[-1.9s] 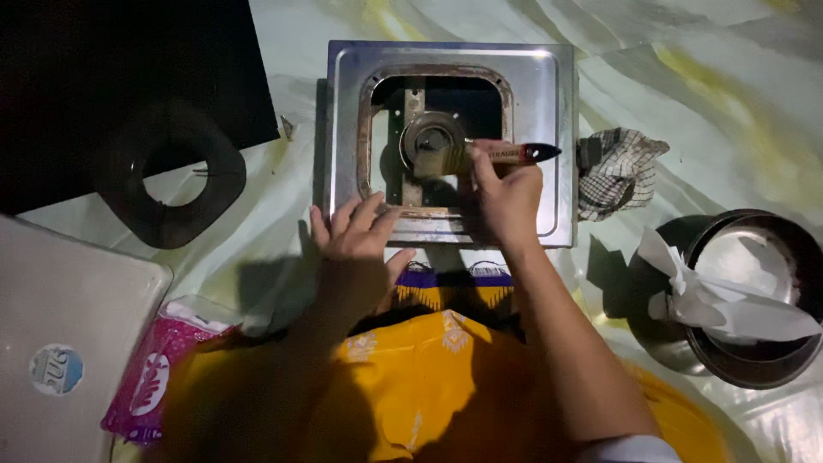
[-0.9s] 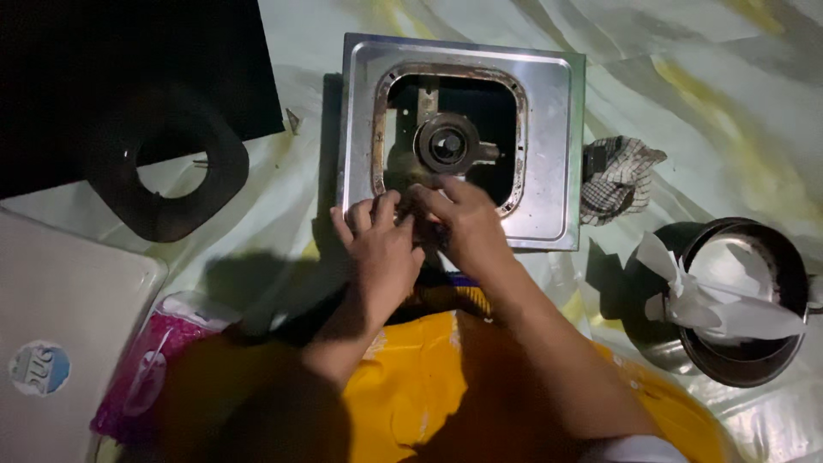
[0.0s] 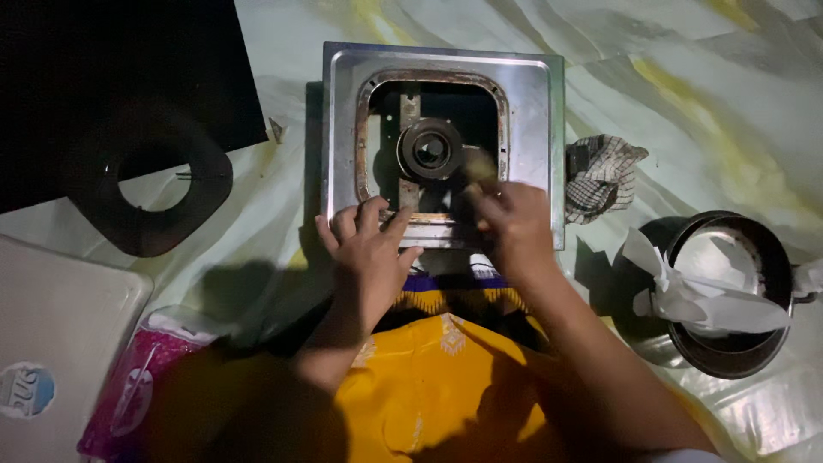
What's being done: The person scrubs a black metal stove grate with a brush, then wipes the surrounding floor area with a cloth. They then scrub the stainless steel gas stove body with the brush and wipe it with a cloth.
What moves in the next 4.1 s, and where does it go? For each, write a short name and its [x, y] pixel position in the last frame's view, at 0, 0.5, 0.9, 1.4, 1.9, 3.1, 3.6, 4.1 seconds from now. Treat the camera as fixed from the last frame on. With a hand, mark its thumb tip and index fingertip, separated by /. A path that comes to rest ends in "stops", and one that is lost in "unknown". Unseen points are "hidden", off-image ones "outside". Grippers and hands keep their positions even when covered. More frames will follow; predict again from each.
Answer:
wooden-handled paintbrush: [484, 199] [410, 209] [458, 88] [465, 78] [460, 102] [434, 197] [436, 202] [449, 207]
black metal stove grate: [150, 179] [150, 179] [150, 179] [150, 179] [150, 179] [150, 179] [107, 184] [142, 172]
left hand: [418, 255]/[407, 210] [401, 256]/[391, 239] [420, 258]/[410, 213] [420, 255]/[411, 212] [418, 257]/[409, 215] [401, 255]/[402, 200] [181, 170]/[155, 171] [149, 211]/[138, 218]
right hand: [479, 221]/[463, 192] [413, 227]/[398, 193] [447, 83]/[444, 80] [465, 85]/[465, 73] [452, 115]/[452, 109] [430, 236]/[418, 210] [393, 225]/[387, 206] [253, 204]/[243, 185]

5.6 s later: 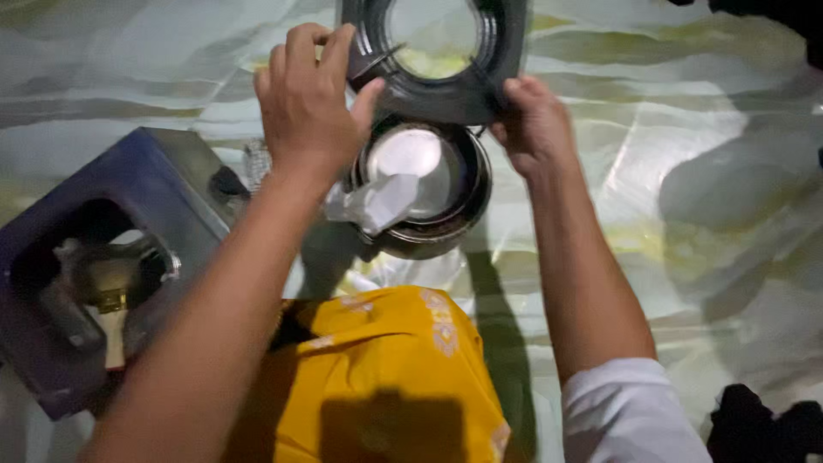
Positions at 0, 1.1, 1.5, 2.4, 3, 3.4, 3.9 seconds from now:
wooden-handled paintbrush: [113, 315] [113, 315] [113, 315] [113, 315] [113, 315] [113, 315] [71, 325]
black metal stove grate: [435, 35] [589, 81] [495, 42] [441, 106] [430, 118] [440, 118] [381, 143]
metal pot with white paper: [420, 184] [480, 175] [593, 216] [582, 206] stops
left hand: [371, 92]/[342, 41] [419, 179]/[404, 165] [526, 220]/[515, 209] [396, 173]/[388, 161] [382, 156]/[376, 148] [368, 150]/[361, 139] [18, 301]/[17, 277]
right hand: [509, 80]/[505, 82] [626, 148]/[620, 145] [531, 104]/[526, 108] [481, 148]/[479, 151] [470, 164]/[465, 168] [480, 165]/[475, 173] [361, 136]/[367, 125]

